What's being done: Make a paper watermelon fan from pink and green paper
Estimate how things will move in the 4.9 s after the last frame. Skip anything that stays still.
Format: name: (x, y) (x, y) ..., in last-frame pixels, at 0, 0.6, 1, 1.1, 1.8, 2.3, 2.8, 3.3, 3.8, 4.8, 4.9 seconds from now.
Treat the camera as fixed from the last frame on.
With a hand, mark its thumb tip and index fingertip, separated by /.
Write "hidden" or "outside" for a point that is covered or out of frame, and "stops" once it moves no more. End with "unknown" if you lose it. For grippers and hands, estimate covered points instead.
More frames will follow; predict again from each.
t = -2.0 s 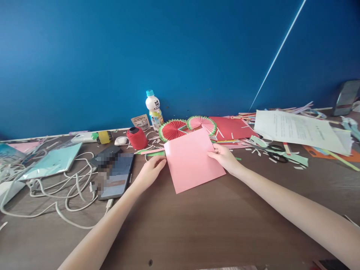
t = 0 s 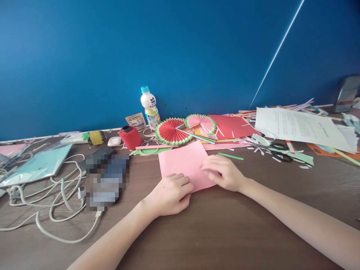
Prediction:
pink square paper sheet: (187, 167) (191, 157) (187, 153) stops
left hand: (187, 193)/(186, 198) (186, 180)/(184, 185) (184, 174)/(180, 177) (183, 174)/(180, 177) (181, 172)/(176, 176) (181, 172)/(176, 176) (180, 173)/(175, 176) (178, 173)/(171, 177) (174, 175)/(167, 175) (171, 176)/(167, 175) (171, 176)/(167, 175)
right hand: (205, 170)/(200, 171) (210, 150)/(217, 145) (200, 175)/(204, 177) (200, 172)/(205, 175) (198, 170)/(208, 172) (198, 171)/(208, 172) (198, 171)/(208, 172) (199, 171)/(209, 171) (199, 171)/(209, 172) (206, 170)/(221, 167) (208, 171)/(224, 166)

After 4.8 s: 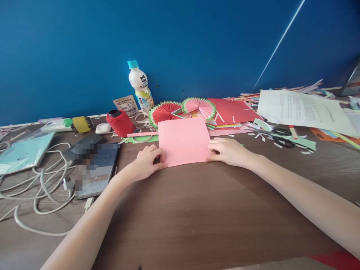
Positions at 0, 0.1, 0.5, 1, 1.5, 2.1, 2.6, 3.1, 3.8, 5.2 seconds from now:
left hand: (165, 165)/(160, 164) (164, 165)/(160, 164) (162, 165)/(179, 160) (174, 161)/(186, 155) (182, 171)/(183, 163) (186, 173)/(183, 161) (176, 165)/(177, 166) (174, 158)/(175, 163) (177, 160)/(177, 163) (174, 157)/(170, 158)
right hand: (202, 157)/(219, 154) (205, 159)/(222, 153) (209, 161)/(224, 151) (201, 157)/(196, 157) (198, 162)/(188, 161) (195, 164)/(187, 162) (211, 150)/(213, 155) (199, 156)/(204, 159) (198, 159)/(200, 160) (199, 153)/(208, 154)

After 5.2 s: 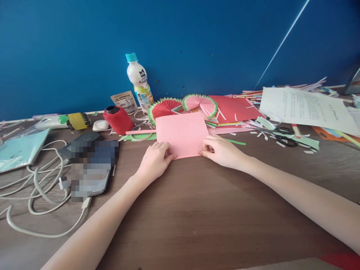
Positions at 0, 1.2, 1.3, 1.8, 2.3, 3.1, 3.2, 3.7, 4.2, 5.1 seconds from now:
left hand: (174, 155)/(170, 156) (165, 159)/(184, 159) (168, 159)/(183, 160) (172, 165)/(179, 161) (176, 154)/(176, 158) (172, 150)/(175, 153) (172, 151)/(175, 153) (172, 151)/(185, 152) (179, 160)/(185, 155) (166, 156)/(171, 156)
right hand: (200, 152)/(209, 152) (213, 147)/(207, 147) (209, 149)/(196, 149) (205, 162)/(198, 162) (206, 155)/(207, 155) (204, 147)/(208, 151) (204, 147)/(208, 151) (201, 149)/(200, 147) (203, 155)/(189, 155) (212, 153)/(213, 158)

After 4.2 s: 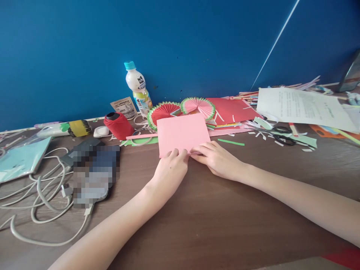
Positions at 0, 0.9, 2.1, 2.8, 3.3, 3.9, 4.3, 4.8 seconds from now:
left hand: (180, 163)/(185, 158) (167, 159)/(172, 159) (169, 155)/(171, 159) (169, 154)/(176, 154) (176, 160)/(182, 159) (188, 167)/(186, 154) (191, 172)/(187, 156) (175, 156)/(176, 158)
right hand: (203, 157)/(189, 158) (212, 155)/(213, 160) (203, 149)/(210, 153) (201, 149)/(206, 149) (205, 152)/(188, 155) (201, 161)/(189, 154) (204, 157)/(193, 154) (204, 152)/(206, 154)

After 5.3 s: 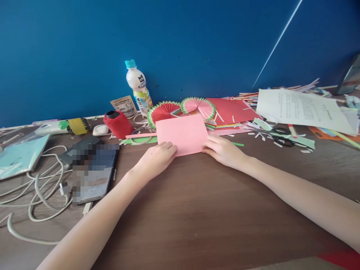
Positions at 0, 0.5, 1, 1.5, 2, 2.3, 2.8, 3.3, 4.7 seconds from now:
left hand: (172, 154)/(172, 157) (170, 152)/(172, 154) (169, 156)/(174, 161) (174, 158)/(178, 161) (174, 155)/(177, 159) (176, 153)/(178, 155) (172, 154)/(176, 158) (176, 165)/(184, 154) (173, 171)/(185, 154)
right hand: (202, 149)/(205, 153) (202, 146)/(204, 149) (201, 146)/(203, 149) (203, 149)/(193, 152) (198, 152)/(196, 153) (198, 149)/(199, 154) (199, 150)/(201, 150) (199, 149)/(195, 152) (206, 152)/(216, 151)

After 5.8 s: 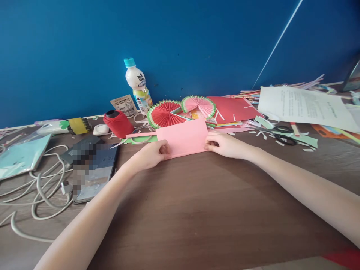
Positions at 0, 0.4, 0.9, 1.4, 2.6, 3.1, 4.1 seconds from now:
left hand: (169, 157)/(168, 156) (167, 157)/(167, 159) (164, 156)/(168, 160) (163, 153)/(166, 158) (161, 152)/(166, 155) (163, 151)/(166, 155) (176, 158)/(182, 158)
right hand: (205, 147)/(212, 149) (205, 148)/(212, 147) (206, 147)/(204, 152) (205, 148)/(206, 152) (206, 146)/(209, 148) (206, 143)/(208, 148) (209, 148)/(189, 153)

